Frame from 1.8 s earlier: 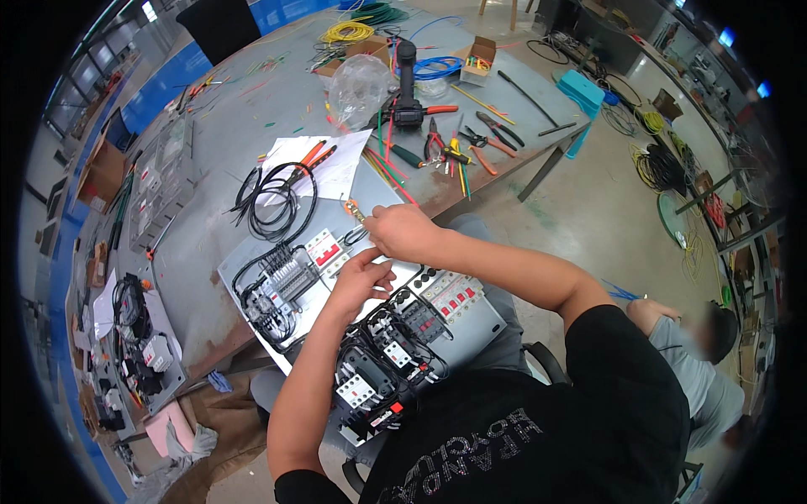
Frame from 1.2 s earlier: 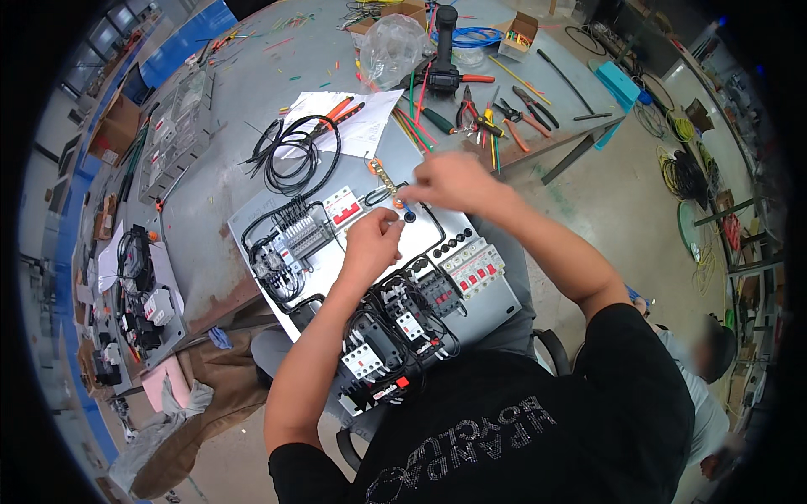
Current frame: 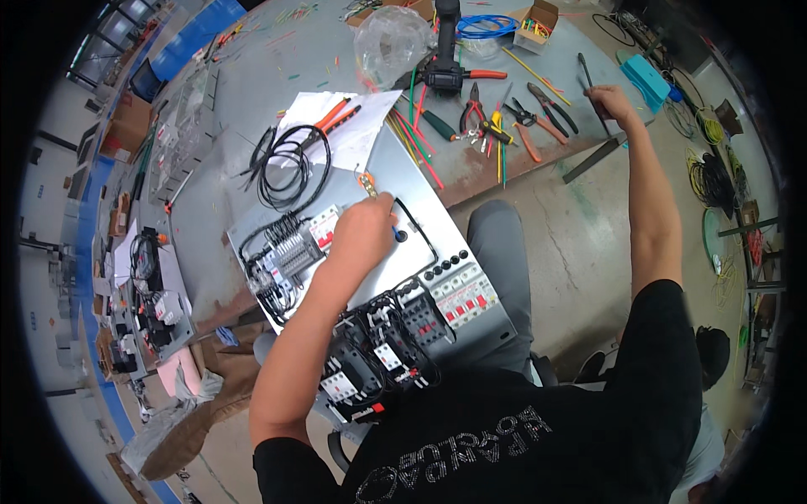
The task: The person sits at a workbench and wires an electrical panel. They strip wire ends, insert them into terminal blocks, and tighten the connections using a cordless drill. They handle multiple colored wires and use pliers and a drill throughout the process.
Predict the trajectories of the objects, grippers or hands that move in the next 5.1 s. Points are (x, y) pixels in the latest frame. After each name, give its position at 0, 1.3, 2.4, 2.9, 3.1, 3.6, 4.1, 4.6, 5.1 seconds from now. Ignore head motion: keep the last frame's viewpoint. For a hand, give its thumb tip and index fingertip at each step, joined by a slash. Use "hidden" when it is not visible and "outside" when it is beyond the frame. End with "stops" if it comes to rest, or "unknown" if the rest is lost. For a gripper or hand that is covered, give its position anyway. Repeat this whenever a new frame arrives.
black T-handle socket wrench: (593, 91) (312, 235) (215, 324) (259, 273) (228, 296) (243, 278) (268, 229) (279, 252) (310, 246)
left hand: (390, 218)/(383, 215) (394, 245)/(401, 226) (402, 258)/(407, 232) (402, 257)/(406, 229) (401, 258)/(405, 230) (401, 259)/(405, 230) (402, 252)/(399, 228) (388, 209)/(386, 204) (384, 206)/(390, 201)
right hand: (594, 96)/(586, 93) (403, 118)/(395, 115) (360, 191)/(351, 176) (344, 197)/(357, 186) (347, 208)/(343, 198) (349, 214)/(353, 202) (342, 192)/(356, 179) (331, 199)/(242, 123) (329, 208)/(355, 147)

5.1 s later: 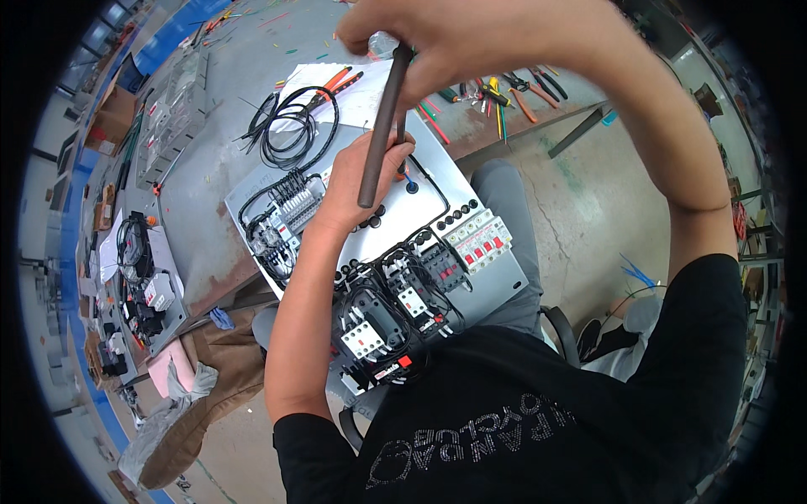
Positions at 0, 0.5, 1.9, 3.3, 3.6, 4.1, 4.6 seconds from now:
black T-handle socket wrench: (401, 94) (384, 95) (399, 114) (366, 121) (509, 56) (604, 65) (562, 67)
left hand: (400, 149)/(402, 147) (261, 116)/(379, 74) (408, 191)/(399, 180) (398, 189)/(394, 174) (356, 189)/(352, 169) (402, 190)/(404, 186) (401, 198)/(401, 195)
right hand: (391, 97)/(411, 54) (391, 85)/(366, 39) (394, 128)/(384, 137) (301, 102)/(296, 105) (601, 22)/(566, 15) (631, 97)/(627, 88) (588, 86)/(583, 88)

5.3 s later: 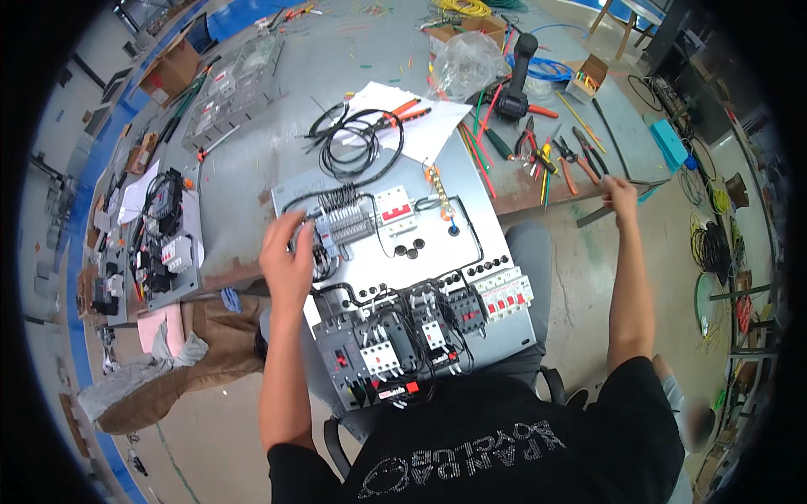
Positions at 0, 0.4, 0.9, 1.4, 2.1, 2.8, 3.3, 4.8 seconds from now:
yellow wire bundle with lug: (472, 151) (472, 151) (472, 151) (472, 151) (472, 151) (486, 134) (480, 158) (520, 221)
red wire bundle: (480, 165) (480, 165) (480, 165) (499, 156) (518, 159) hidden hidden (516, 154)
green wire bundle: (477, 149) (477, 149) (475, 128) (485, 125) (486, 117) (478, 110) hidden (507, 130)
left hand: (309, 226)/(304, 214) (299, 253)/(289, 240) (306, 256)/(292, 244) (307, 260)/(295, 248) (307, 262)/(294, 247) (306, 262)/(293, 247) (308, 263)/(294, 248) (409, 208)/(414, 199)
right hand: (607, 176)/(604, 181) (520, 164)/(524, 167) (470, 137)/(486, 131) (478, 116)/(485, 110) (487, 116)/(495, 118) (478, 135)/(484, 132) (474, 137)/(482, 131) (540, 257)/(538, 263)

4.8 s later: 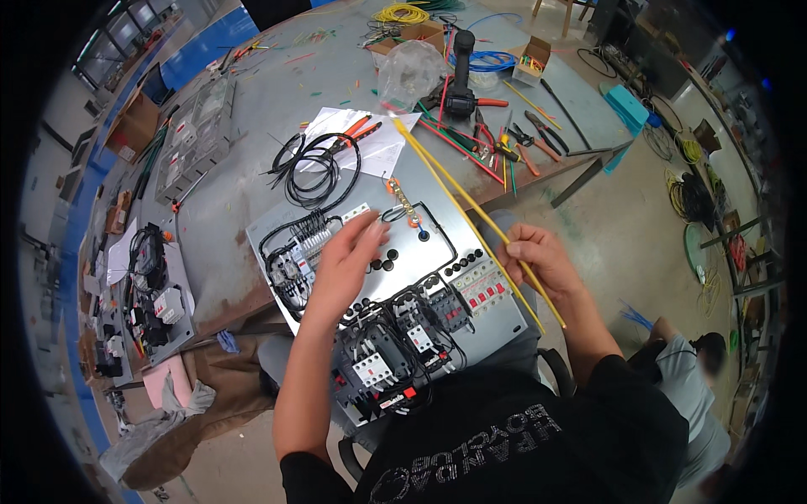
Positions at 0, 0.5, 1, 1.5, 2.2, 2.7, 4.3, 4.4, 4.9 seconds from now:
yellow wire bundle with lug: (477, 214) (344, 177) (332, 202) (262, 296) (256, 302) (263, 305) (269, 306) (265, 311) (256, 319)
left hand: (372, 224)/(378, 215) (295, 122)/(318, 107) (344, 185)/(333, 160) (340, 230)/(334, 208) (336, 233)/(316, 244) (334, 243)/(324, 236) (338, 265)/(327, 261) (337, 262)/(327, 260) (339, 240)/(328, 252)
right hand: (508, 245)/(508, 251) (411, 238)/(415, 231) (404, 69)/(374, 86) (378, 207)/(360, 173) (362, 223)/(370, 204) (367, 228)/(369, 208) (373, 222)/(379, 289) (374, 219)/(378, 287) (387, 214)/(373, 276)

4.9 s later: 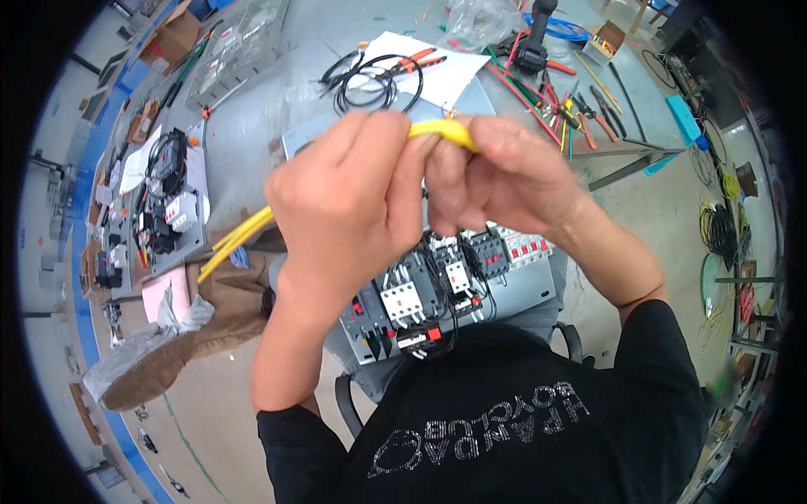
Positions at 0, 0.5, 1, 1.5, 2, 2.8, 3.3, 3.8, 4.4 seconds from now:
yellow wire bundle with lug: (322, 180) (345, 194) (354, 213) (352, 191) (329, 202) (348, 225) (364, 221) (323, 215) (302, 216)
red-handled needle-nose pliers: (549, 91) (549, 91) (549, 91) (549, 91) (549, 91) (549, 91) (549, 91) (547, 86) (505, 105)
left hand: (417, 136)/(401, 147) (428, 169)/(428, 148) (437, 176)/(432, 159) (421, 145)/(417, 125) (374, 177)/(373, 141) (368, 220)/(364, 196) (390, 222)/(380, 204) (378, 205)/(367, 182) (341, 209)/(327, 174)
right hand: (487, 115)/(453, 180) (431, 54)/(371, 143) (417, 94)/(395, 169) (439, 56)/(378, 126) (460, 86)/(415, 119) (485, 146)/(480, 124) (564, 94)/(573, 97) (544, 75)/(553, 82) (486, 122)/(463, 123)

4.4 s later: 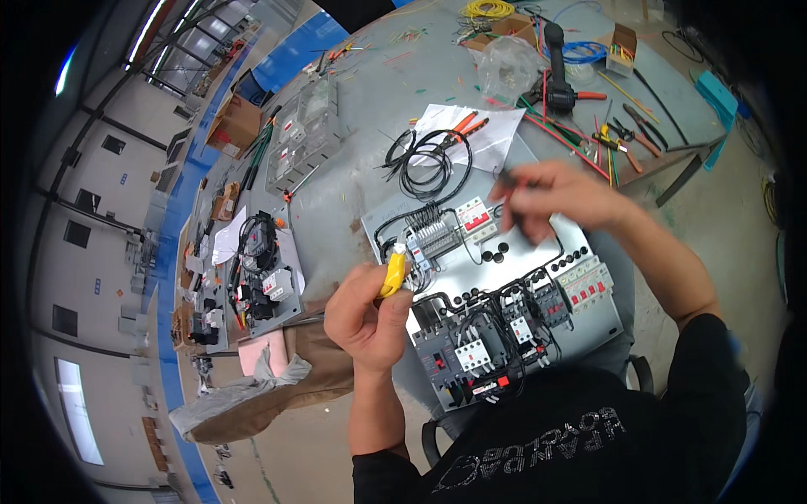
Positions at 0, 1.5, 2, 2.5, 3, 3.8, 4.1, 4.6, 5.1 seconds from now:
yellow wire bundle with lug: (378, 299) (388, 305) (378, 302) (389, 303) (400, 250) (460, 195) (459, 193) (462, 194) (474, 188)
red-handled needle-nose pliers: (514, 192) (451, 278) (427, 271) (439, 265) (468, 187) (500, 232) (491, 239) stops
left hand: (405, 292)/(395, 264) (427, 306)/(407, 282) (390, 304)/(385, 269) (403, 306)/(411, 289) (401, 265)/(413, 241) (469, 214)/(480, 189) (467, 216)/(478, 188) (469, 219)/(479, 188) (476, 214)/(487, 184)
right hand: (519, 193)/(503, 195) (452, 317)/(456, 303) (427, 307)/(422, 290) (445, 299)/(447, 287) (472, 219)/(467, 201) (477, 252)/(482, 241) (475, 248)/(477, 238) (477, 250)/(470, 231) (479, 248)/(480, 233)

